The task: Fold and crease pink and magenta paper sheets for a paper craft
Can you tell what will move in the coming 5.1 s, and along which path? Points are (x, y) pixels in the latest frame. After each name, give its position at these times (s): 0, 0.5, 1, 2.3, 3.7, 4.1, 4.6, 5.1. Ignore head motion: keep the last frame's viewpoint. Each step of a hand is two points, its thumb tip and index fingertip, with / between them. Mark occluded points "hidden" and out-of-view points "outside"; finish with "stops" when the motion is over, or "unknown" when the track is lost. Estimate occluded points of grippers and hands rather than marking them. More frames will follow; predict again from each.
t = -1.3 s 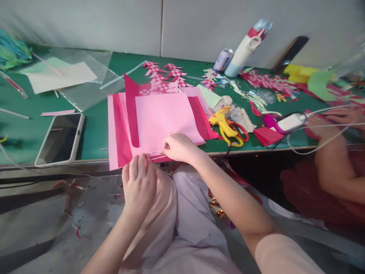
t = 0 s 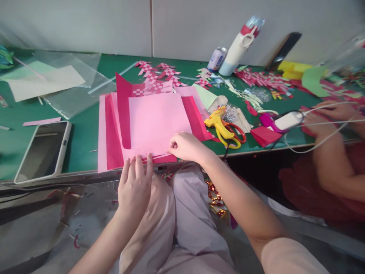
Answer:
light pink paper sheet: (157, 126) (158, 124) (158, 124) (160, 125) (160, 126) (159, 125) (160, 126) (164, 129)
left hand: (144, 172)/(149, 155) (144, 171)/(157, 154) (145, 170)/(160, 151) (144, 174)/(146, 156) (145, 179)/(147, 157) (134, 168)/(136, 154) (135, 168)/(139, 154) (134, 161)/(133, 153)
right hand: (167, 150)/(173, 153) (166, 151)/(172, 152) (173, 147)/(174, 146) (190, 164)/(182, 149) (203, 163)/(196, 147) (197, 156)/(196, 145) (159, 161)/(155, 156) (160, 156)/(160, 157)

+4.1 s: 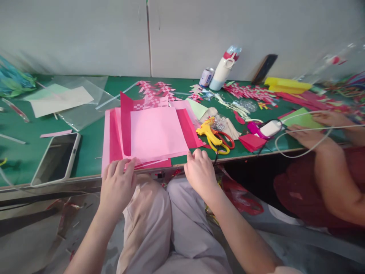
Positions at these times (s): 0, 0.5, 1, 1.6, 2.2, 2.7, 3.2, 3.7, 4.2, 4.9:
light pink paper sheet: (156, 135) (157, 135) (160, 138) (152, 157) (161, 239) (163, 190) (168, 167) (182, 164) (186, 164) (183, 163)
left hand: (133, 172)/(136, 159) (135, 172)/(138, 159) (134, 165)/(133, 158) (116, 145)/(116, 142) (129, 115)/(143, 125) (163, 122)/(157, 133) (167, 127)/(163, 135) (178, 128)/(175, 132) (177, 132)/(173, 136) (175, 131)/(172, 139)
right hand: (190, 161)/(189, 152) (156, 166)/(153, 162) (157, 161)/(156, 162) (184, 171)/(180, 169) (190, 181)/(184, 170) (175, 146)/(174, 143) (169, 124)/(167, 123) (178, 127)/(177, 128) (181, 130)/(178, 128) (178, 131)/(178, 129)

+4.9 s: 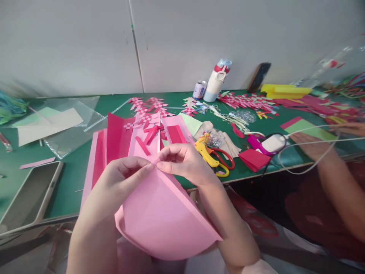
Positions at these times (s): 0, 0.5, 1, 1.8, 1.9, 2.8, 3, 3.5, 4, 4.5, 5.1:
light pink paper sheet: (163, 213) (159, 209) (156, 222) (150, 213) (151, 210) (154, 210) (154, 212) (152, 215) (150, 210) stops
left hand: (154, 168)/(153, 175) (150, 166)/(148, 172) (151, 169)/(148, 172) (146, 173)/(146, 176) (147, 173)/(146, 178) (143, 176)/(142, 180) (141, 176)/(139, 182) (141, 179)/(139, 183) (142, 182)/(138, 186) (139, 180)/(137, 185) (142, 184)/(135, 190)
right hand: (156, 169)/(158, 164) (153, 168)/(153, 163) (151, 168)/(153, 163) (148, 172)/(148, 166) (150, 172)/(150, 166) (145, 176)/(148, 171) (143, 180)/(145, 170) (141, 180)/(142, 174) (141, 182)/(142, 175) (142, 183)/(144, 174) (141, 184)/(146, 179)

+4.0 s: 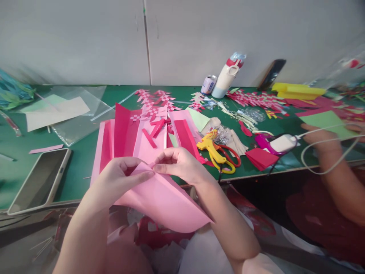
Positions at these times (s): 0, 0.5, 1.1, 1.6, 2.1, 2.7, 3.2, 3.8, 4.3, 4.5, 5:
light pink paper sheet: (160, 199) (159, 204) (160, 202) (158, 203) (158, 203) (157, 200) (156, 200) (154, 200) (153, 204) (155, 199) (151, 206)
left hand: (152, 173)/(147, 176) (149, 170)/(145, 175) (151, 174)/(144, 180) (150, 173)/(144, 175) (149, 172)/(144, 173) (147, 171)/(143, 172) (146, 169)/(141, 171) (144, 167)/(140, 169) (143, 166)/(138, 168) (141, 165)/(136, 168) (137, 165)/(133, 168)

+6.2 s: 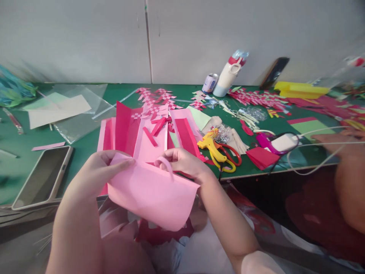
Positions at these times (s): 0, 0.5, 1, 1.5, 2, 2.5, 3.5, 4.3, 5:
light pink paper sheet: (151, 194) (142, 174) (150, 160) (145, 167) (147, 170) (145, 167) (144, 165) (141, 162) (142, 154)
left hand: (133, 159)/(130, 162) (111, 147)/(106, 152) (151, 158)/(151, 158) (152, 163)/(148, 161) (151, 159)/(150, 158) (147, 159)/(147, 158) (146, 157)/(144, 158) (144, 153)/(141, 159) (154, 159)/(146, 155)
right hand: (159, 167)/(157, 166) (164, 150)/(164, 149) (157, 153)/(156, 151) (152, 158)/(153, 155) (153, 159)/(155, 155) (153, 159)/(155, 156) (155, 161)/(157, 158) (155, 163)/(155, 160) (155, 158)/(156, 156)

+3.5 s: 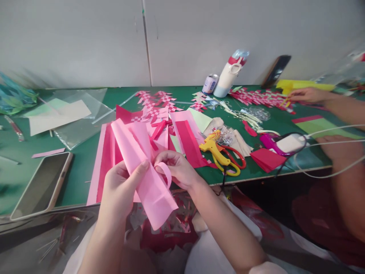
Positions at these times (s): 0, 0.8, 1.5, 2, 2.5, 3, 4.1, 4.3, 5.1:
light pink paper sheet: (144, 172) (141, 169) (142, 160) (143, 162) (141, 161) (140, 160) (136, 157) (136, 157) (138, 149)
left hand: (146, 164)/(145, 164) (144, 159)/(142, 165) (155, 166)/(146, 161) (152, 164)/(145, 159) (150, 164)/(145, 158) (149, 164)/(144, 160) (149, 160)/(142, 160) (149, 160)/(142, 159) (155, 167)/(144, 157)

